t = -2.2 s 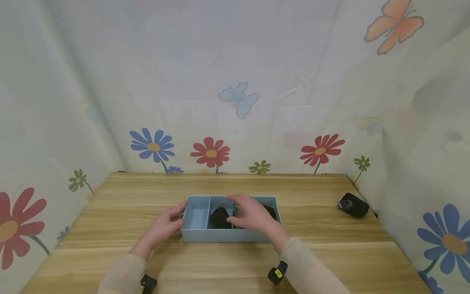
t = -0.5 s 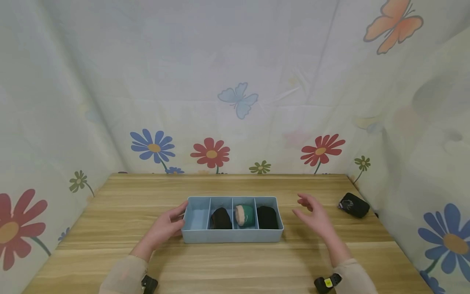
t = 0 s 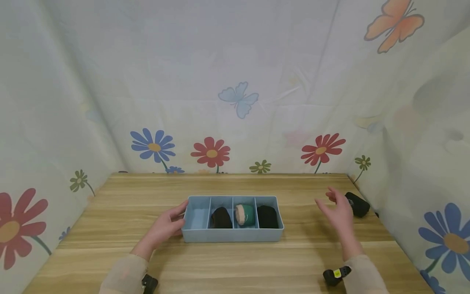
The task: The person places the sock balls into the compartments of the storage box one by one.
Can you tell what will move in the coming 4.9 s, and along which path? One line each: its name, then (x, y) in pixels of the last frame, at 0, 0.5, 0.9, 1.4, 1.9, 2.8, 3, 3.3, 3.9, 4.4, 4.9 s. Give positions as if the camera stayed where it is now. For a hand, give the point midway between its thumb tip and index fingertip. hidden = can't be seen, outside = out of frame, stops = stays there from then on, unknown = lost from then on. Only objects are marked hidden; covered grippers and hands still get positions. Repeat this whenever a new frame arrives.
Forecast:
black sock ball with gray pattern: (356, 204) (356, 204) (354, 201) (353, 202) (352, 203) (348, 205) (346, 205) (341, 205) (326, 206) (314, 202) (301, 197)
right hand: (316, 192) (337, 189) (343, 193) (342, 197) (341, 200) (338, 202) (336, 202) (332, 203) (316, 202) (305, 198) (292, 194)

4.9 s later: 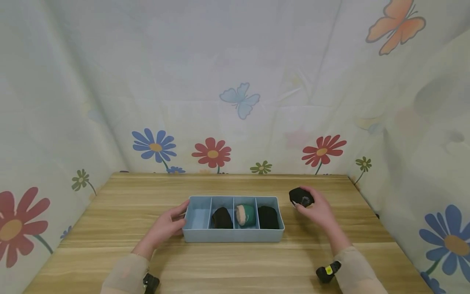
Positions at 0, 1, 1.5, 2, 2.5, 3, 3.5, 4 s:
black sock ball with gray pattern: (301, 198) (267, 198) (252, 199) (239, 202) (225, 207) (213, 210) (205, 210) (199, 213)
right hand: (292, 195) (258, 197) (244, 198) (232, 200) (218, 206) (206, 209) (198, 209) (192, 212)

